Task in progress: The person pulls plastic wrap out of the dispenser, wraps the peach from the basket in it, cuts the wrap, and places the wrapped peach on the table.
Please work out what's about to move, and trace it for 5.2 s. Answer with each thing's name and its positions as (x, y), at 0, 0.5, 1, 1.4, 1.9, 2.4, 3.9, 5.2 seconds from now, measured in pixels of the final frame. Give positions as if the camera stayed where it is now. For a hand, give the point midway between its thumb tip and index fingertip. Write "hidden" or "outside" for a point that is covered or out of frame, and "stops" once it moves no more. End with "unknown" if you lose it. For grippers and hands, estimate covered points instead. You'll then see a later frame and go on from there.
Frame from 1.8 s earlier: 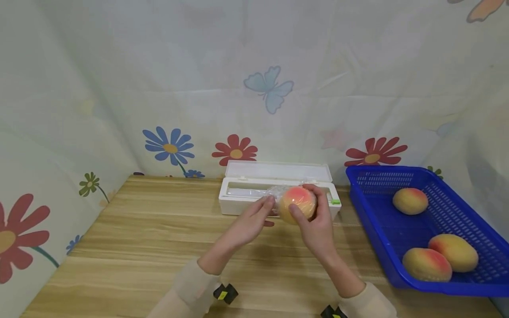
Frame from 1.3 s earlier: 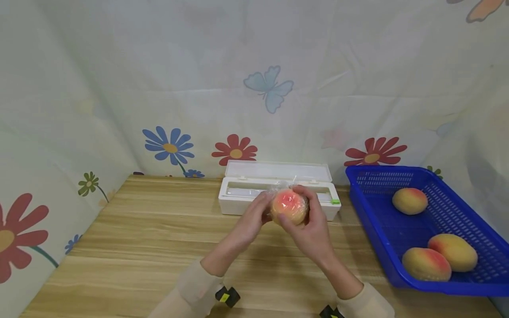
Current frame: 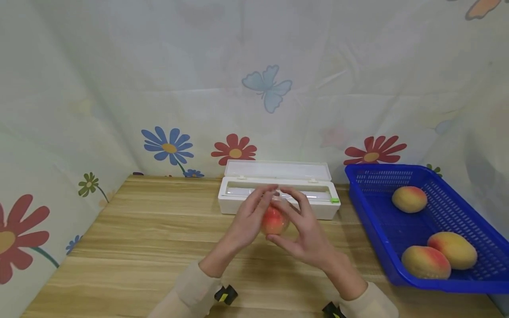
plastic-wrapped peach: (274, 219) (271, 218) (271, 212) (271, 215) (272, 216) (272, 219) (272, 252) (270, 259)
left hand: (279, 190) (276, 190) (270, 190) (277, 195) (273, 196) (280, 211) (282, 246) (278, 228)
right hand: (272, 216) (268, 220) (273, 209) (274, 210) (276, 214) (277, 219) (302, 213) (334, 197)

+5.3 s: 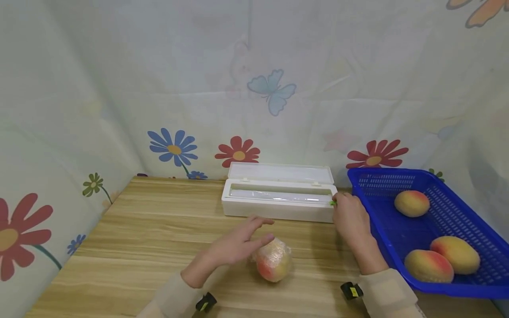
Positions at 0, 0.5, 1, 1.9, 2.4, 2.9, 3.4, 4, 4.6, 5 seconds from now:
plastic-wrapped peach: (274, 261) (274, 261) (274, 261) (274, 261) (274, 261) (274, 261) (271, 260) (263, 226) (209, 199) (184, 193)
left hand: (277, 225) (258, 208) (253, 192) (261, 190) (260, 192) (259, 189) (271, 227) (270, 221) (215, 196) (190, 189)
right hand: (336, 200) (337, 200) (330, 195) (315, 196) (309, 194) (265, 234) (268, 254) (266, 222) (301, 201) (311, 197)

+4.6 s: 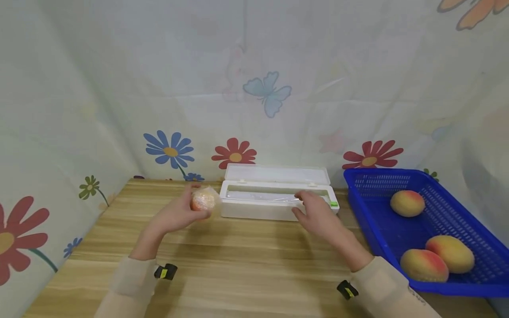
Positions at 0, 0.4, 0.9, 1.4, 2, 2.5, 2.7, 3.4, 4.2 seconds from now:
plastic-wrapped peach: (205, 201) (181, 195) (181, 199) (178, 199) (160, 198) stops
left hand: (212, 198) (187, 191) (187, 193) (191, 183) (243, 188) (255, 193) (255, 193) (252, 191) (248, 187)
right hand: (297, 202) (307, 198) (309, 196) (312, 196) (310, 194) (310, 194) (311, 195) (313, 196) (312, 190)

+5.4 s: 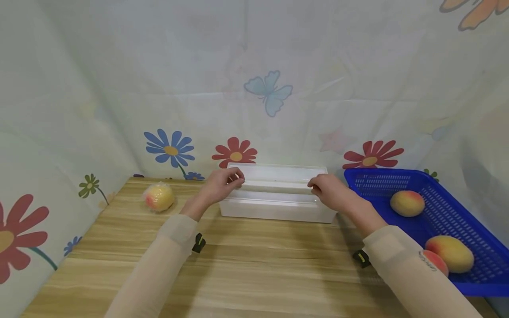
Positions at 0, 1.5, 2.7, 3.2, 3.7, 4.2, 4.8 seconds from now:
clear plastic wrap sheet: (277, 190) (277, 187) (278, 181) (279, 180) stops
left hand: (248, 182) (241, 178) (240, 169) (239, 165) (238, 162) (236, 160) (235, 156)
right hand: (312, 189) (321, 190) (324, 175) (325, 170) (327, 166) (328, 164) (331, 159)

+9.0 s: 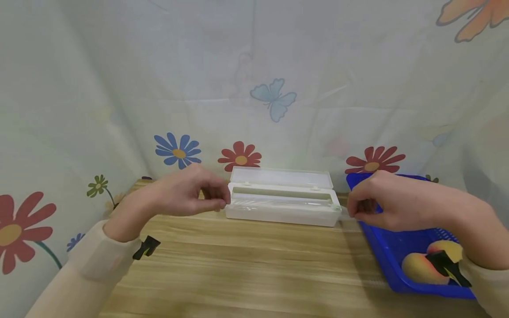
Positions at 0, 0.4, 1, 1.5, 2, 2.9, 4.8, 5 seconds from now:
clear plastic wrap sheet: (286, 205) (288, 205) (285, 219) (285, 228) (283, 239) (281, 250) (281, 257) (281, 258)
left hand: (231, 206) (228, 203) (225, 231) (223, 242) (225, 260) (226, 287) (229, 311) (231, 308)
right hand: (354, 219) (358, 220) (358, 250) (357, 262) (352, 284) (346, 308) unknown

